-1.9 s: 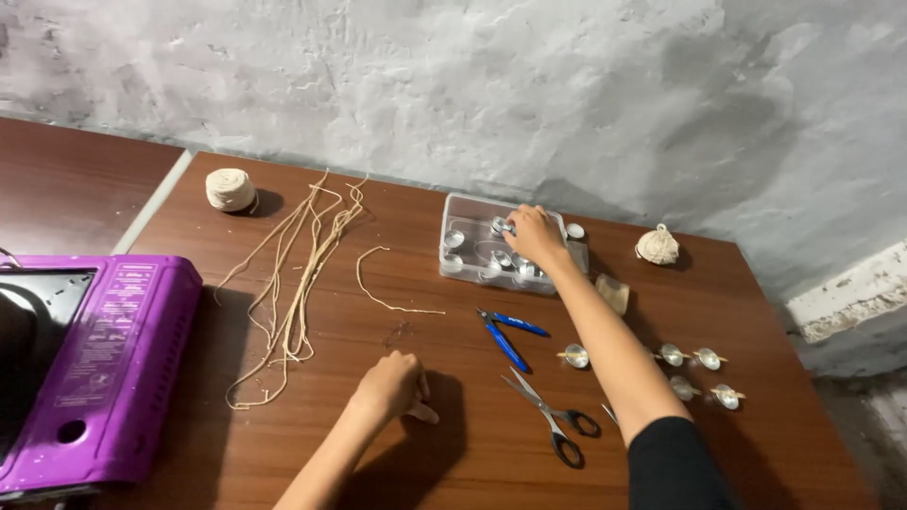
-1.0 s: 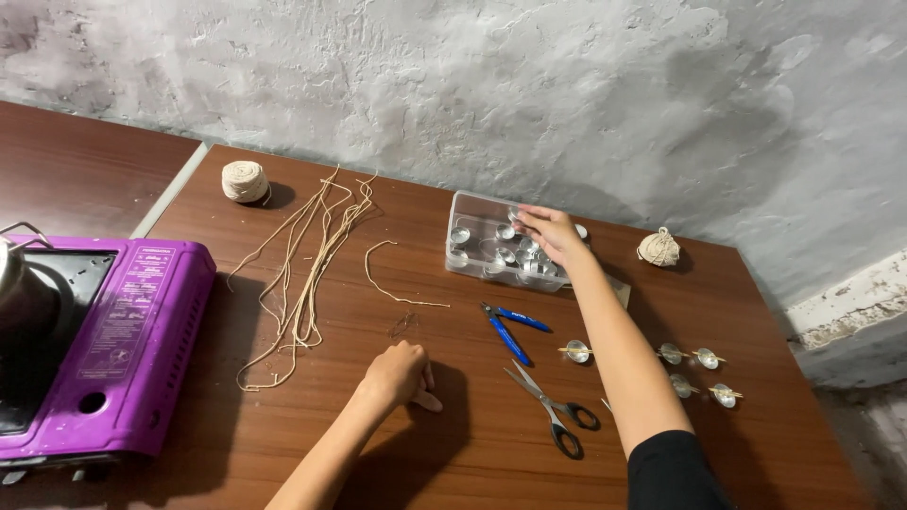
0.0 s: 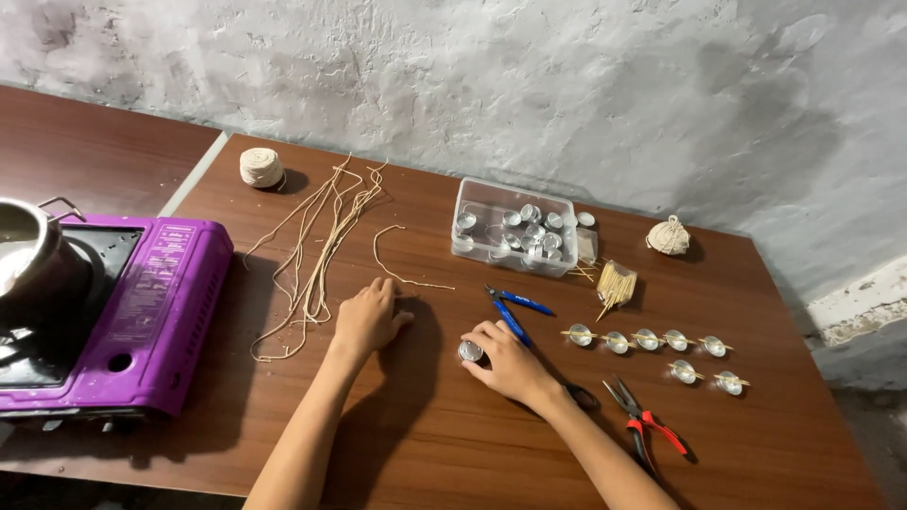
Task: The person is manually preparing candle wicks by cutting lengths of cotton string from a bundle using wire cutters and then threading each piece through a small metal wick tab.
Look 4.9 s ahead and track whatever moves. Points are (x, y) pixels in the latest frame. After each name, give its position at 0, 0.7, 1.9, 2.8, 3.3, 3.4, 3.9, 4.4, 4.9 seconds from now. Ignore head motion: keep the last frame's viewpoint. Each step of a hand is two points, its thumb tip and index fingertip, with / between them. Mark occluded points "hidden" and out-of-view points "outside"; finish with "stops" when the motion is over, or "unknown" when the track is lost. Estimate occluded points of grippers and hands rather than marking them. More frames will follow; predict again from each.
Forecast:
aluminium tealight cup: (469, 350) (434, 388) stops
blue wire cutters: (513, 307) (513, 307) (498, 326) (482, 325) (483, 333) (483, 333) (487, 335) (484, 343) (484, 335)
thin bent wire: (418, 305) (426, 308) (449, 297) (459, 298) stops
left hand: (408, 320)/(395, 297) (423, 301)/(426, 298) (447, 299)/(455, 284) (450, 304)/(467, 298) (446, 296)/(457, 310) (447, 294)/(456, 309) (446, 296)/(458, 299) (444, 294)/(461, 297) (450, 300)/(462, 302)
right hand: (465, 365)/(463, 343) (493, 370)/(493, 351) (512, 318)/(481, 332) (486, 318)/(476, 339) (484, 326)/(468, 345) (485, 327)/(468, 346) (495, 324)/(481, 316) (490, 330)/(468, 329) (492, 325)/(473, 324)

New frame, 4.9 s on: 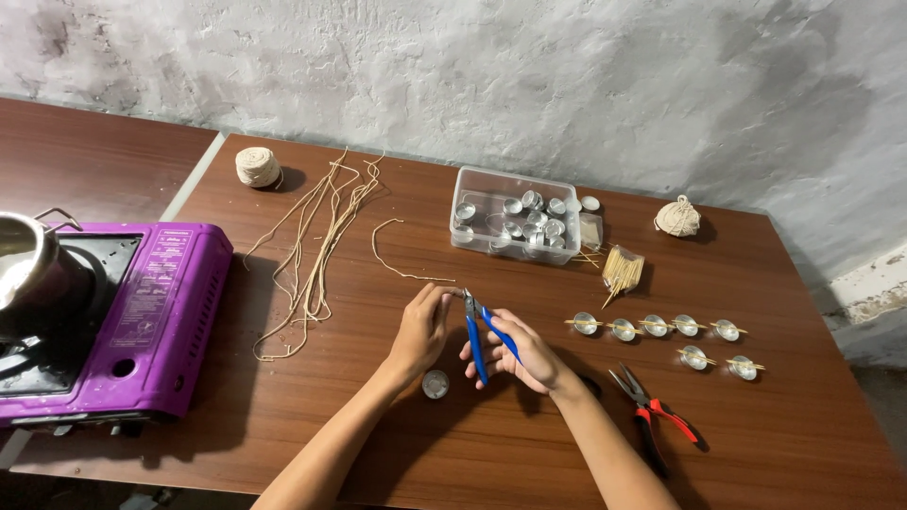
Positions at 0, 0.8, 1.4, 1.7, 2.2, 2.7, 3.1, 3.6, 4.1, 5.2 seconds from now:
blue wire cutters: (482, 329) (483, 327) (477, 327) (477, 323) (484, 318) (495, 325) (497, 292) stops
black-handled scissors: (565, 386) (565, 386) (565, 386) (565, 386) (565, 386) (565, 386) (565, 386) (565, 386) hidden (528, 333)
single length of cotton string: (387, 266) (387, 266) (387, 266) (387, 266) (387, 266) (387, 266) (387, 266) (387, 266) (387, 264) (387, 290)
left hand: (447, 294)/(460, 295) (448, 292)/(465, 294) (445, 291)/(463, 291) (447, 291)/(465, 292) (448, 294)/(456, 311) (408, 289)/(401, 285) (400, 300)/(377, 292) (408, 294)/(395, 290) (439, 282)/(434, 274) (456, 277)/(453, 273)
right hand: (492, 318)/(473, 317) (492, 319)/(473, 320) (480, 320)/(467, 341) (482, 317)/(467, 337) (490, 311)/(472, 337) (500, 305)/(467, 328) (494, 308)/(512, 291) (460, 317)/(473, 309) (515, 350)/(527, 338) (523, 355)/(514, 340)

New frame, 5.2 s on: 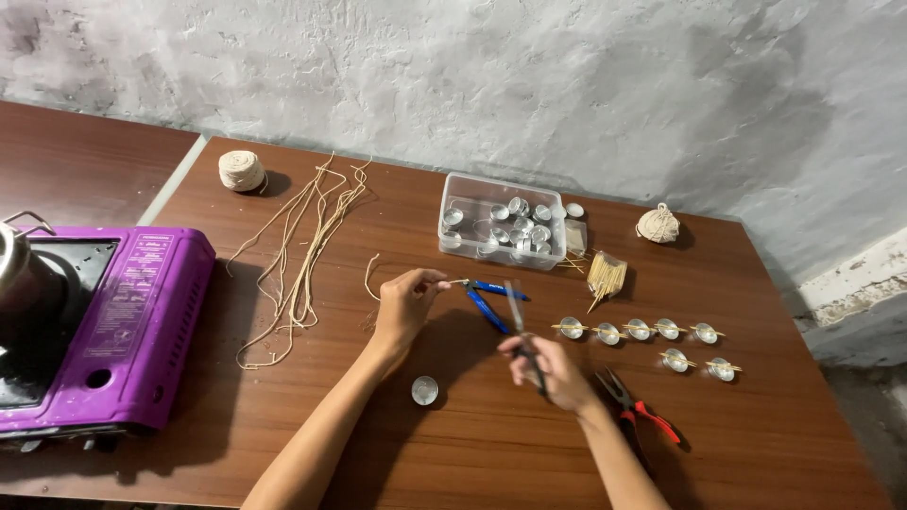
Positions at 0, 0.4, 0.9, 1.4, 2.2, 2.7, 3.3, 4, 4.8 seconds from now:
black-handled scissors: (523, 340) (462, 310) (469, 319) (539, 352) stops
single length of cotton string: (378, 297) (377, 306) (370, 301) (346, 286) (362, 287) stops
left hand: (447, 284)/(444, 280) (452, 294)/(442, 281) (443, 287)/(437, 278) (409, 261)/(397, 253) (424, 308)/(420, 301) (429, 341)/(427, 336) stops
right hand: (514, 361)/(505, 347) (447, 325)/(451, 330) (452, 334)/(452, 336) (532, 386)/(552, 363) (469, 346)/(464, 338) (585, 299)/(577, 297) (599, 302)/(601, 298) (598, 307)/(601, 303) (598, 299)/(601, 306)

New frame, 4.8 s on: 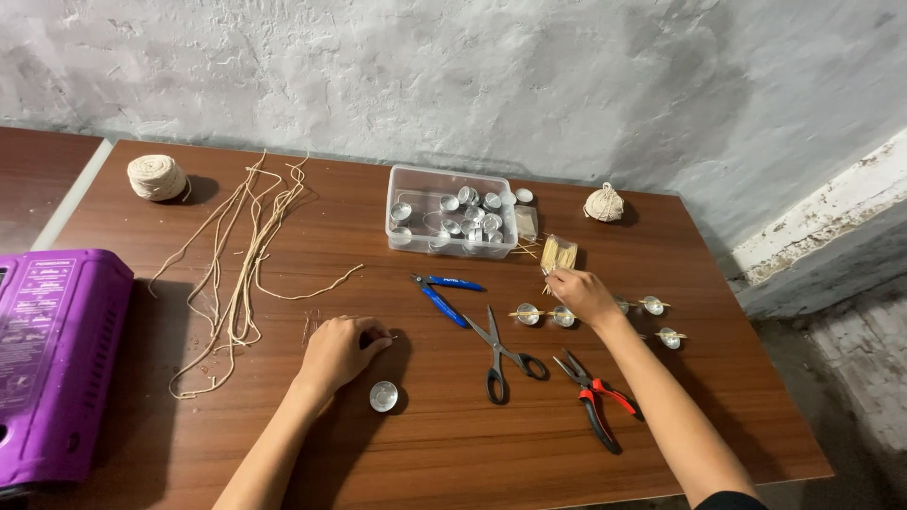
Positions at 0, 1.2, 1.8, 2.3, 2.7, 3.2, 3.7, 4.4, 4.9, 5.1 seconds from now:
pair of wooden toothpicks: (547, 288) (481, 357) (466, 366) (525, 282) (540, 230) (536, 284) (533, 287) (517, 292) (438, 355) (437, 354)
left hand: (385, 345)/(384, 341) (384, 344)/(382, 339) (383, 345)/(380, 340) (383, 345)/(382, 340) (383, 344)/(380, 339) (383, 344)/(380, 339) (384, 344)/(381, 339) (386, 332)/(377, 323) (397, 332)/(393, 327) (408, 333)/(406, 330)
right hand: (551, 284)/(555, 290) (487, 354)/(484, 347) (465, 366)/(463, 356) (516, 286)/(520, 278) (536, 241)/(540, 229) (551, 287)/(547, 281) (543, 280)/(544, 286) (517, 282)/(522, 271) (435, 355)/(432, 341) (438, 352)/(435, 336)

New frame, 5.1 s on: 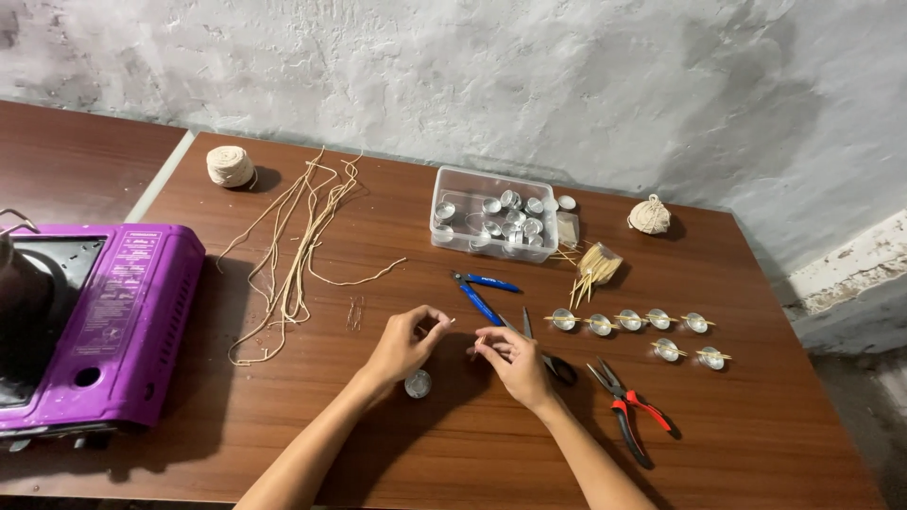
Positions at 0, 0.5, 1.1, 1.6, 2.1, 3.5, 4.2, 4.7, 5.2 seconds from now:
short cotton wick piece: (451, 322) (432, 311) hidden hidden hidden (412, 314) stops
pair of wooden toothpicks: (475, 348) (477, 337) (482, 339) (488, 336) (487, 337) stops
left hand: (449, 325)/(447, 323) (424, 319)/(422, 310) (458, 346)/(453, 330) (446, 328)/(447, 316) (433, 327)/(432, 322) (479, 338)/(481, 331) (478, 336)/(481, 331) (479, 337)/(481, 333) (487, 336)/(488, 331)

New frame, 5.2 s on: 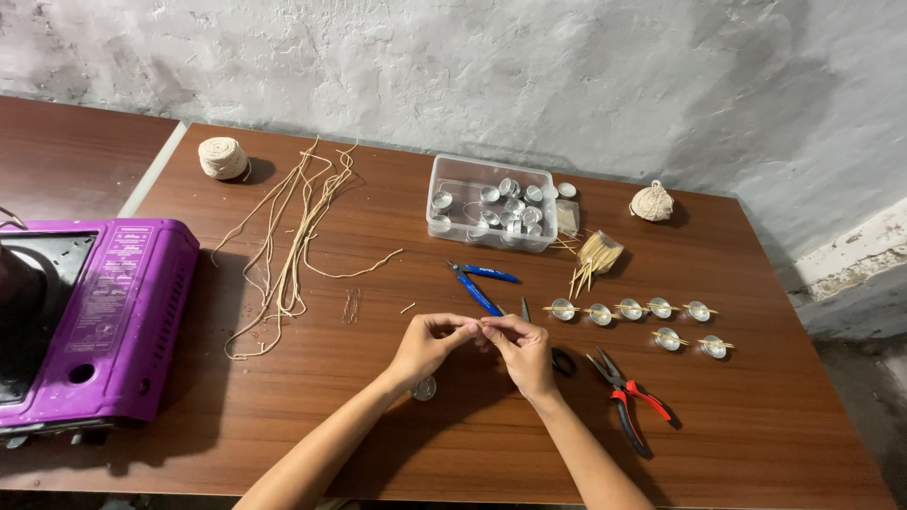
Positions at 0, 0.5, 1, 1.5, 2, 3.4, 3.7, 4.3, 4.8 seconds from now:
pair of wooden toothpicks: (478, 324) (477, 326) (476, 326) (473, 326) (473, 332) (468, 347) (469, 348) (472, 344) (474, 341)
left hand: (484, 328)/(485, 323) (488, 331)/(481, 324) (480, 333)/(480, 324) (470, 333)/(471, 328) (470, 341)/(464, 331) (465, 344)/(470, 341) (465, 348)/(469, 343) (466, 346)/(464, 337) (468, 347)/(468, 330)
right hand: (477, 326)/(476, 322) (484, 326)/(473, 327) (475, 327)/(473, 320) (477, 328)/(474, 326) (482, 330)/(473, 329) (469, 344)/(470, 339) (474, 348)/(470, 348) (479, 344)/(475, 344) (478, 341)/(474, 343)

